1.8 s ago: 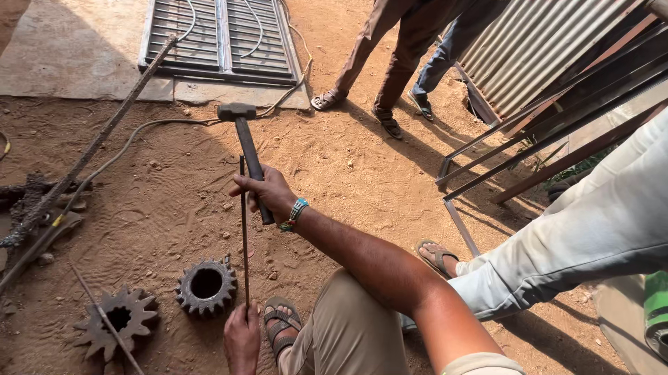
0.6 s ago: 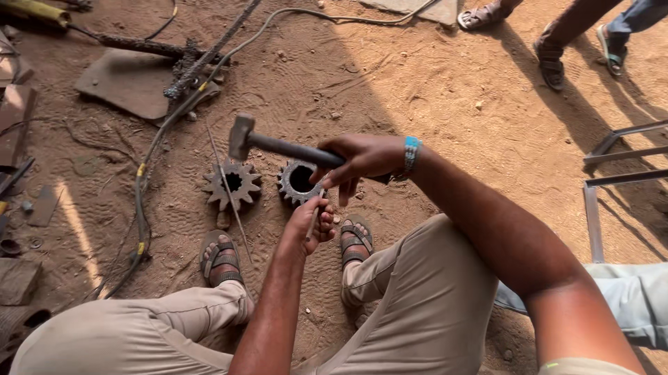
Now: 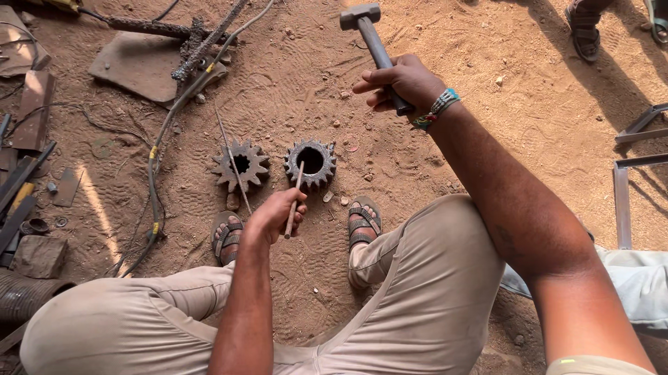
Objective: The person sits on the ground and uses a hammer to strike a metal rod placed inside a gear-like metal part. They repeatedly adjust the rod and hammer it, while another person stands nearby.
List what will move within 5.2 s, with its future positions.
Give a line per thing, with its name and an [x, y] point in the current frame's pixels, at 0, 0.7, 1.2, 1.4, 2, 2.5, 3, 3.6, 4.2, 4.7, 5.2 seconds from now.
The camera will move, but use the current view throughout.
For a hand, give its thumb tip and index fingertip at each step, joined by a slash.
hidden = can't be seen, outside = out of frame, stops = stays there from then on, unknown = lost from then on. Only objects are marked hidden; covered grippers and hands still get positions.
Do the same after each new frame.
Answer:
small sledge hammer with dark handle: [377, 50] [372, 54] [373, 55] [370, 54] [359, 64] [356, 65] [374, 73] [375, 65] [374, 75] [373, 84] [370, 82]
thin metal rod: [294, 200] [311, 211] [307, 220] [308, 224] [304, 233] [310, 232] [317, 219] [300, 217] [313, 232] [328, 222] [310, 207]
left hand: [301, 197]/[301, 207] [318, 205]/[316, 221] [304, 225]/[304, 225] [310, 233]/[304, 232] [307, 237]/[305, 235] [312, 237]/[315, 233] [322, 214]/[320, 219] [302, 216]/[301, 219] [318, 236]/[317, 241] [330, 224]/[334, 230] [309, 219]/[316, 222]
right hand: [369, 73]/[373, 74] [366, 78]/[366, 81] [368, 76]/[370, 81] [365, 75]/[366, 80] [356, 88]/[362, 89] [351, 90]/[356, 91] [371, 95]/[376, 95] [370, 90]/[376, 90] [373, 101]/[381, 101] [371, 106]/[379, 105] [369, 105]/[378, 106]

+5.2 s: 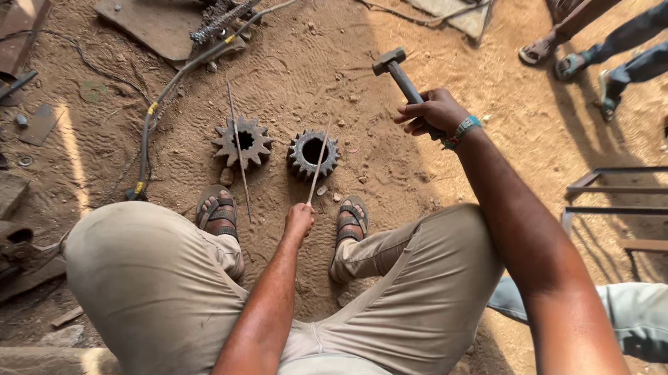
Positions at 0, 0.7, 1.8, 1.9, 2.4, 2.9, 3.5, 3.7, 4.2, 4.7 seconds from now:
small sledge hammer with dark handle: [407, 87] [364, 123] [334, 148] [338, 146] [344, 158] [334, 150] [329, 162] [339, 149] [342, 167] [341, 167]
thin metal rod: [311, 195] [306, 192] [303, 194] [303, 194] [303, 195] [303, 195] [303, 196] [304, 197] [316, 186] [324, 172]
left hand: [309, 205]/[314, 210] [307, 189]/[311, 208] [298, 202]/[298, 215] [299, 202]/[298, 215] [300, 204]/[301, 217] [298, 202]/[297, 214] [300, 201]/[298, 214] [302, 201]/[301, 214] [316, 185]/[321, 200] [324, 167]/[329, 181]
right hand: [402, 108]/[407, 111] [352, 133]/[356, 145] [330, 169]/[332, 174] [332, 169]/[335, 173] [342, 172]/[339, 185] [331, 167]/[332, 172] [333, 172]/[330, 188] [341, 166]/[333, 186] [341, 174]/[333, 192] [340, 174]/[330, 193]

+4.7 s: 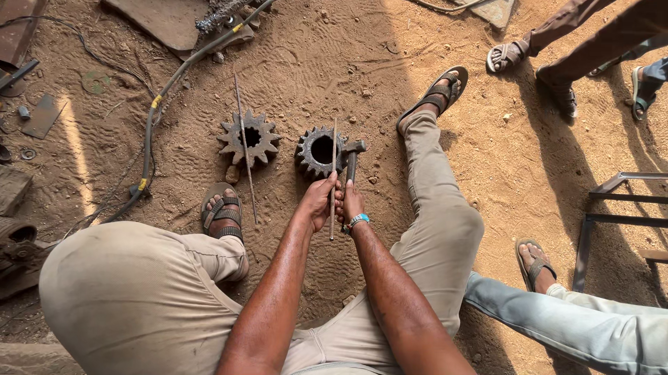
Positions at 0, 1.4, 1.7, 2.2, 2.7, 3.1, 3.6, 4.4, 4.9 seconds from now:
small sledge hammer with dark handle: [352, 170] [351, 167] [350, 166] [348, 166] [348, 168] [347, 167] [348, 166] [359, 150] [357, 140]
thin metal rod: [334, 177] [318, 202] [316, 200] [316, 199] [316, 204] [315, 200] [314, 203] stops
left hand: [334, 171]/[339, 187] [321, 203]/[324, 219] [317, 208]/[320, 223] [317, 210]/[319, 225] [323, 203]/[322, 222] [319, 204]/[318, 224] [316, 213]/[318, 223] [315, 217]/[315, 227] [311, 219]/[314, 225]
right hand: [351, 177]/[340, 196] [349, 175]/[340, 195] [348, 176]/[340, 196] [344, 177]/[339, 196] [342, 176]/[337, 195] [343, 179]/[337, 198] [347, 179]/[340, 198] [357, 166]/[347, 184] [353, 163]/[345, 179]

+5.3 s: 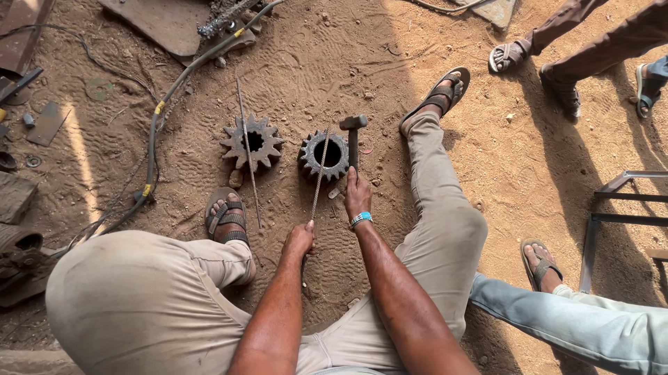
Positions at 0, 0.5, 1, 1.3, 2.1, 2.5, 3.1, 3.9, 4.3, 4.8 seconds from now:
small sledge hammer with dark handle: [353, 149] [360, 139] [360, 135] [341, 154] [348, 146] [344, 155] [353, 163] [350, 148] [353, 157] [350, 161]
left hand: [313, 222]/[316, 232] [314, 222]/[312, 230] [313, 229]/[311, 234] [313, 229]/[312, 239] [313, 235]/[312, 248] [313, 237]/[313, 252] [315, 237]/[313, 252] [316, 219]/[317, 224] [312, 217]/[317, 224] [313, 213]/[315, 215]
right hand: [353, 167]/[349, 187] [354, 161]/[350, 170] [358, 160]/[349, 175] [347, 166]/[343, 182] [351, 162]/[343, 181] [343, 169]/[347, 180] [354, 175]/[345, 191] [348, 169]/[345, 179] [354, 172]/[349, 189] [351, 175]/[347, 194]

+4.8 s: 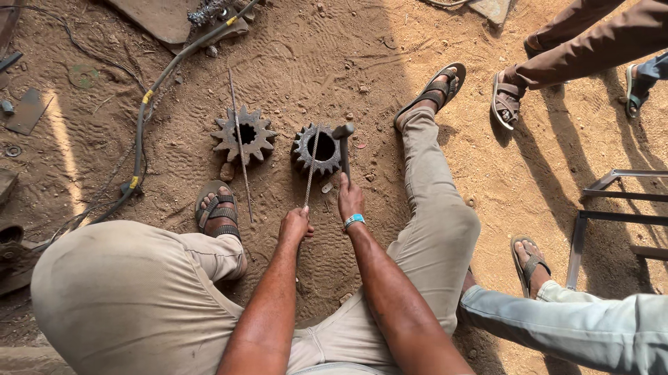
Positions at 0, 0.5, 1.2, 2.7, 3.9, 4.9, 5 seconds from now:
small sledge hammer with dark handle: [344, 155] [348, 141] [346, 160] [343, 150] [346, 165] stops
thin metal rod: [306, 204] [307, 204] [306, 206] [309, 204] [332, 166] [337, 172] [338, 172]
left hand: [306, 208]/[308, 210] [309, 208]/[310, 208] [310, 209]/[314, 218] [312, 207]/[314, 210] [335, 167]/[338, 181] [337, 169]/[347, 178] [336, 169]/[346, 178]

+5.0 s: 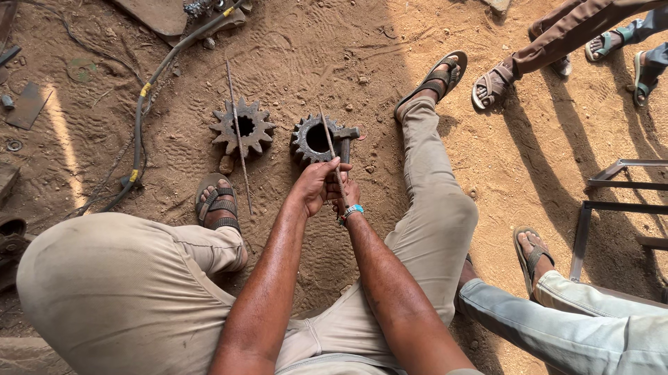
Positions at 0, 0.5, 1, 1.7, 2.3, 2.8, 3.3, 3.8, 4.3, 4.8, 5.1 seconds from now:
small sledge hammer with dark handle: [345, 155] [347, 156] [345, 155] [336, 149] [346, 137] [358, 142] [360, 146] [356, 153] [350, 158] [348, 160] [375, 137]
thin metal rod: [335, 162] [322, 174] [312, 186] [309, 186] [308, 190] [310, 191] [318, 193] [322, 194] [322, 192] [322, 192] [321, 186]
left hand: [333, 160]/[344, 169] [320, 193]/[325, 207] [317, 194]/[320, 209] [308, 188]/[314, 201] [308, 196]/[312, 201] [312, 195]/[315, 203] [319, 203]/[315, 194] [322, 203]/[317, 198] [320, 203]/[319, 199] [322, 196]/[317, 194] [323, 188]/[321, 187]
right hand: [347, 166]/[331, 176] [346, 162]/[336, 183] [343, 164]/[335, 183] [333, 169]/[336, 176] [342, 159]/[340, 176] [354, 163]/[347, 179] [357, 163]/[350, 180] [354, 169]/[348, 187] [349, 175]/[349, 187] [348, 175]/[351, 183] [366, 161]/[363, 172]

